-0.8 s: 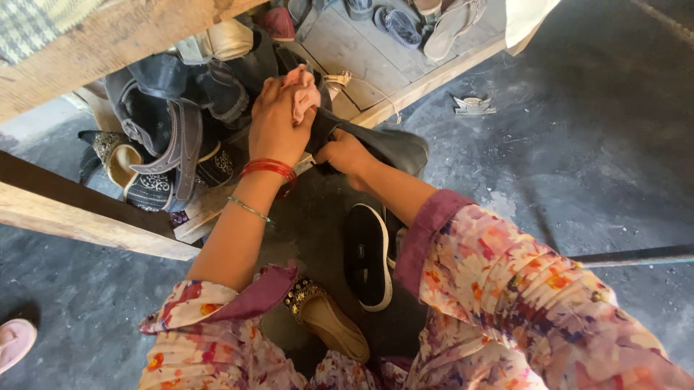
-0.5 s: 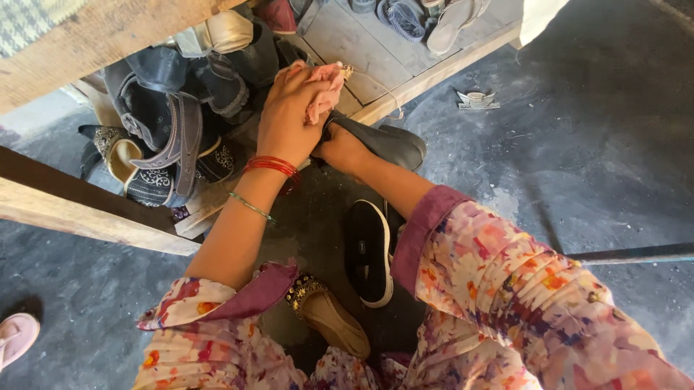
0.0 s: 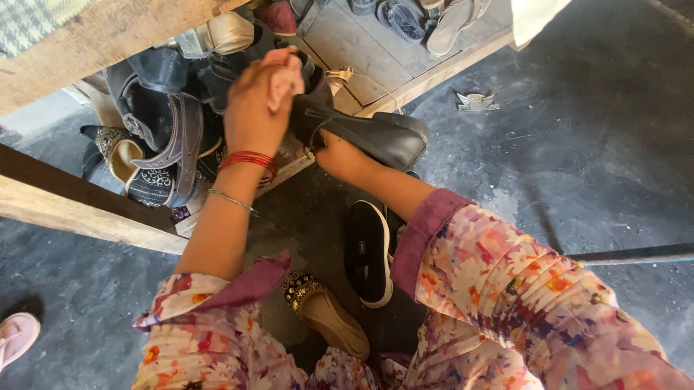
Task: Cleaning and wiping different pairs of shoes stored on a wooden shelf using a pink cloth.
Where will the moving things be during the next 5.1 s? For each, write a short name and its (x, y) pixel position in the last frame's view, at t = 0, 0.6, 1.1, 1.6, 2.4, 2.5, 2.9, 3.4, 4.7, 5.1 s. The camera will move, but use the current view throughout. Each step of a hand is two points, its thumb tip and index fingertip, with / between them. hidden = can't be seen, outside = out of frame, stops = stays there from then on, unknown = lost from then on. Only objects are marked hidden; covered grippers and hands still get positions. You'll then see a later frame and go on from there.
pink cloth: (284, 77) (269, 79) (322, 84) (317, 85) (233, 88) (233, 94) (238, 97) (259, 100) (265, 78) (331, 96)
black leather shoe: (352, 128) (351, 128) (359, 130) (357, 127) (341, 122) (340, 123) (322, 115) (320, 100) (318, 84) (336, 114)
left hand: (290, 93)/(285, 69) (276, 88)/(264, 64) (325, 99)/(321, 83) (313, 104)/(317, 83) (242, 82)/(231, 71) (242, 84)/(230, 72) (247, 86)/(233, 76) (274, 88)/(268, 91) (279, 78)/(252, 55) (327, 109)/(328, 70)
right hand: (317, 145)/(306, 126) (322, 146)/(312, 132) (325, 151)/(318, 142) (323, 147)/(317, 136) (309, 144)/(298, 124) (306, 142)/(301, 122) (309, 134)/(306, 121) (321, 113)/(318, 99) (338, 82)/(321, 80) (342, 76)/(319, 88)

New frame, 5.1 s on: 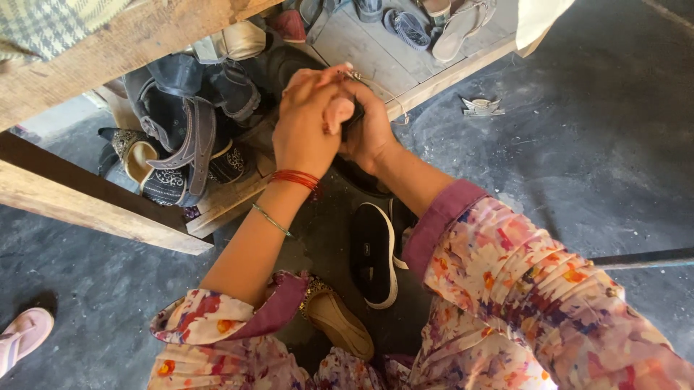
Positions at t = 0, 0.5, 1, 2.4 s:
pink cloth: (338, 104) (361, 112) (341, 131) (256, 74)
black leather shoe: (343, 121) (330, 83) (350, 89) (332, 132)
left hand: (334, 116)/(335, 79) (362, 129)/(361, 98) (335, 152)/(337, 127) (267, 84)/(251, 54)
right hand: (349, 84)/(326, 95) (394, 58)/(350, 93) (406, 63)/(347, 68) (346, 85)/(333, 105)

